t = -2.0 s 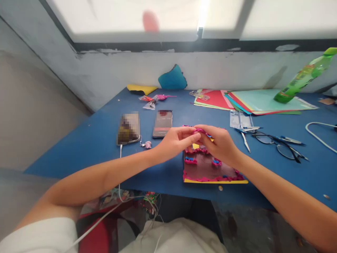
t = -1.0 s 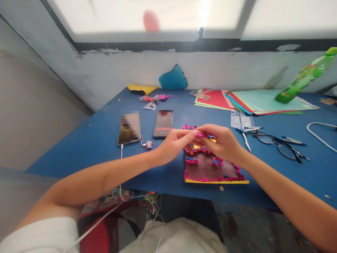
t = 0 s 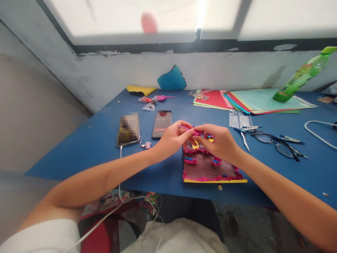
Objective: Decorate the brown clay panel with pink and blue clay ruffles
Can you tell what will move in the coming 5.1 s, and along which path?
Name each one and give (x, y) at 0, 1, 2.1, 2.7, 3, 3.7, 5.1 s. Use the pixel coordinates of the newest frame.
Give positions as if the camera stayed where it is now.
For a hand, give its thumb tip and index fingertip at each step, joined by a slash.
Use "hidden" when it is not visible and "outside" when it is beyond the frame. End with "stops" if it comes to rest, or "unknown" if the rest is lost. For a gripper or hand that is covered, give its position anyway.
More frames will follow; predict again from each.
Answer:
pink clay lump: (194, 131) (199, 126) (196, 129) (195, 130) (194, 131) (208, 119) (196, 132)
left hand: (198, 129)/(193, 130) (194, 132)/(194, 132) (199, 127)/(192, 131) (199, 130)/(197, 134) (203, 133)/(197, 134) (204, 139)/(202, 142) (199, 138)/(196, 138)
right hand: (194, 135)/(190, 133) (205, 119)/(208, 119) (200, 128)/(198, 129) (198, 129)/(197, 124) (196, 133)/(193, 132) (205, 122)/(204, 122) (199, 128)/(200, 129)

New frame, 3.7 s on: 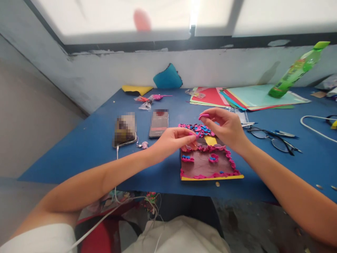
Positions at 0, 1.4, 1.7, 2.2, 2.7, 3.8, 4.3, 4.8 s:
pink clay lump: (204, 117) (192, 130) (193, 129) (187, 126) (194, 125) (192, 130) (195, 124) (189, 127)
left hand: (200, 136)/(198, 140) (196, 136)/(193, 137) (195, 132)/(194, 139) (196, 125)/(191, 140) (194, 123)/(185, 141) (194, 127)/(186, 142) (194, 128)/(185, 142) (192, 121)/(188, 139)
right hand: (201, 120)/(200, 120) (196, 126)/(196, 127) (195, 125)/(198, 125) (191, 133)/(186, 130) (195, 126)/(192, 126) (193, 130)/(190, 131) (201, 119)/(201, 122) (195, 127)/(193, 119)

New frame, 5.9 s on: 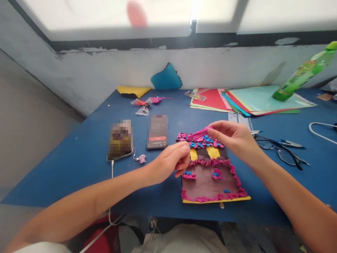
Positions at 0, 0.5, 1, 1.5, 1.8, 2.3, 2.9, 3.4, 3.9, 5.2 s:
pink clay lump: (198, 135) (192, 146) (193, 148) (202, 133) (192, 148) (196, 143) (196, 147) (194, 151) (192, 153) (199, 144)
left hand: (190, 146)/(182, 160) (199, 150)/(191, 162) (198, 151)/(190, 165) (197, 145)/(183, 161) (199, 150)/(193, 163) (197, 146)/(184, 162) (199, 150)/(187, 164) (199, 155)/(190, 168) (197, 156)/(184, 174) (195, 147)/(187, 161)
right hand: (204, 131)/(206, 132) (196, 147)/(192, 142) (196, 150)/(195, 154) (203, 133)/(202, 135) (194, 150)/(188, 147) (199, 142)/(195, 141) (200, 146)/(199, 145) (199, 152)/(189, 145) (195, 151)/(189, 156) (202, 144)/(202, 145)

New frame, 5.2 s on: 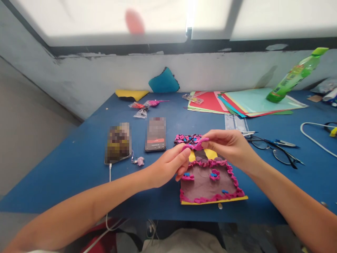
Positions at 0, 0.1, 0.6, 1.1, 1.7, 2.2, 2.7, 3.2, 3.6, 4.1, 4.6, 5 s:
pink clay lump: (196, 145) (194, 148) (189, 159) (190, 158) (193, 153) (191, 163) (193, 157) (192, 148) (192, 149) (190, 157) (192, 159) (191, 151)
left hand: (193, 148)/(185, 161) (195, 149)/(188, 160) (196, 162)/(188, 173) (198, 161)/(188, 177) (196, 153)/(206, 155) (204, 170)/(209, 158) (204, 164)/(202, 156) (199, 153)/(192, 150) (199, 152)/(192, 150) (205, 165)/(195, 169) (206, 168)/(199, 174) (202, 154)/(196, 166)
right hand: (199, 145)/(199, 145) (196, 150)/(194, 150) (194, 158)/(182, 154) (193, 160)/(183, 155) (190, 160)/(188, 146) (189, 168)/(183, 160) (189, 160)/(189, 157) (193, 153)/(192, 148) (193, 155)/(193, 147) (193, 160)/(186, 158) (197, 163)/(190, 164) (193, 156)/(190, 156)

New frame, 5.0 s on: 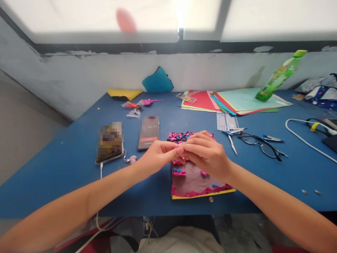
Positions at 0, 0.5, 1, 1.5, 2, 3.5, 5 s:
pink clay lump: (181, 146) (183, 137) (178, 146) (183, 155) (183, 151) (181, 148) (185, 153)
left hand: (190, 148)/(186, 161) (181, 142)/(176, 157) (182, 145)/(184, 158) (184, 158)/(178, 170) (185, 153)/(180, 170) (185, 149)/(180, 165) (181, 160)/(188, 154)
right hand: (183, 151)/(179, 152) (189, 135)/(191, 133) (181, 153)/(179, 153) (183, 156)/(174, 151) (184, 153)/(176, 148) (185, 145)/(190, 155) (180, 147)/(188, 161)

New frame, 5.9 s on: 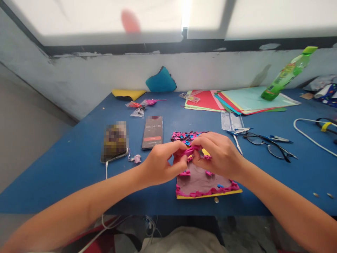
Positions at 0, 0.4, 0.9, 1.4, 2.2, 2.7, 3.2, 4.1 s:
pink clay lump: (192, 150) (194, 144) (188, 148) (186, 148) (183, 141) (185, 146) (184, 151) (190, 140)
left hand: (183, 155)/(187, 158) (184, 156)/(187, 158) (189, 155)/(188, 156) (187, 151)/(186, 156) (181, 141)/(183, 147) (191, 151)/(192, 149) (191, 154)/(189, 158) (185, 144)/(180, 159)
right hand: (197, 149)/(193, 151) (205, 133)/(201, 134) (193, 147)/(185, 140) (193, 145)/(191, 145) (192, 145)/(188, 144) (189, 151)/(184, 142) (187, 156)/(184, 148) (204, 136)/(203, 137)

